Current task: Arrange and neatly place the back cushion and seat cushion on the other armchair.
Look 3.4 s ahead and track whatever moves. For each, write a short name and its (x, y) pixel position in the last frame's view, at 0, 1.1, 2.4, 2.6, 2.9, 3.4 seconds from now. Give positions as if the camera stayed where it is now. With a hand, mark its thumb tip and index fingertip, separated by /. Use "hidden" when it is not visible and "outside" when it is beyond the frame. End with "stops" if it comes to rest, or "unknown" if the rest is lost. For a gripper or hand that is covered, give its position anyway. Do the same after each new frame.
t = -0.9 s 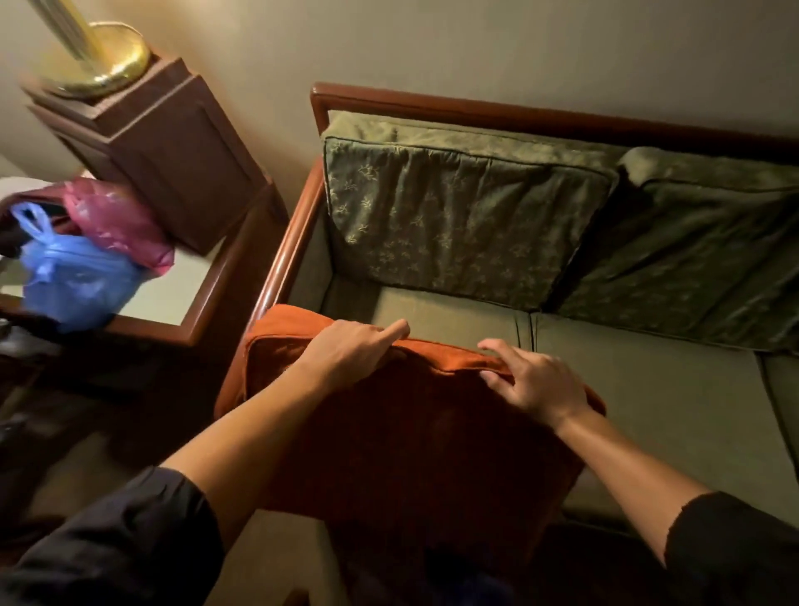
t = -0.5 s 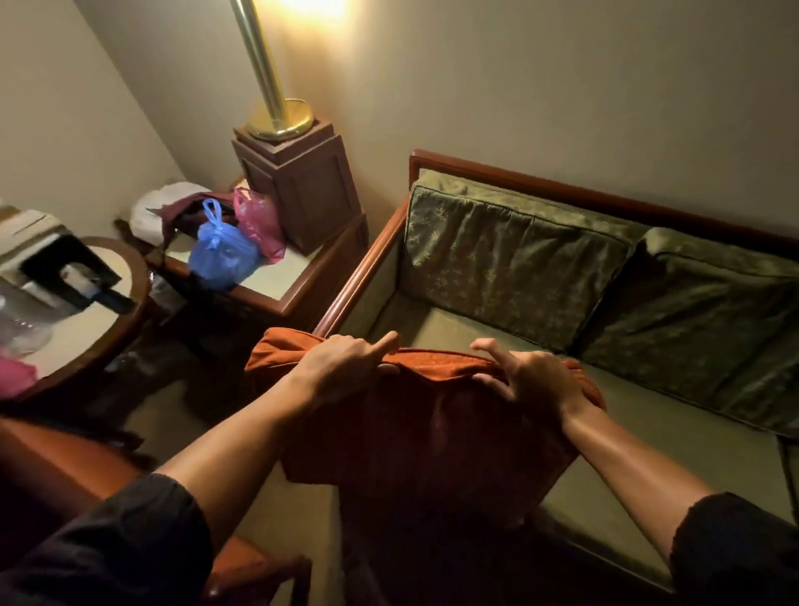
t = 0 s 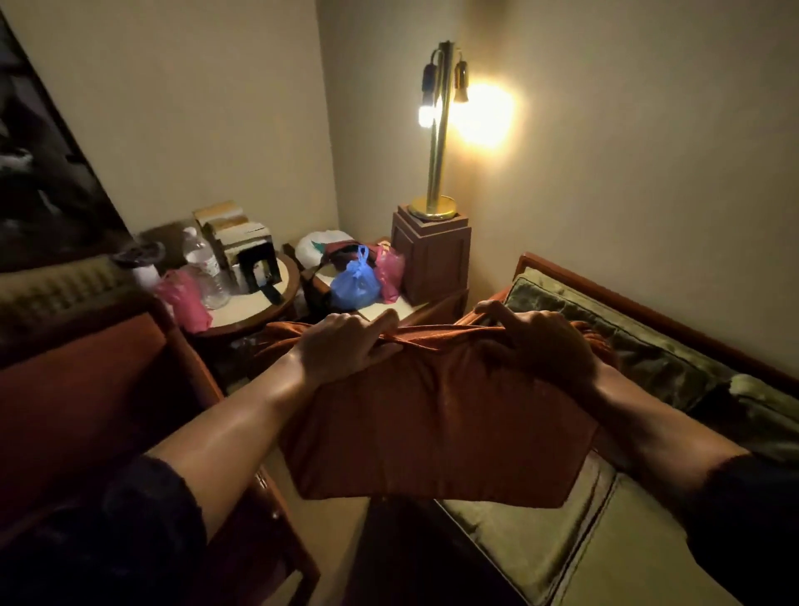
orange back cushion: (437, 406) outside (30, 393) (26, 394) (13, 407) (13, 407)
left hand: (401, 343)/(396, 316) outside outside outside outside (67, 381)/(73, 356)
right hand: (476, 338)/(479, 305) outside (70, 352)/(78, 337) (73, 360)/(78, 333) (73, 363)/(84, 332) (131, 380)/(161, 345)

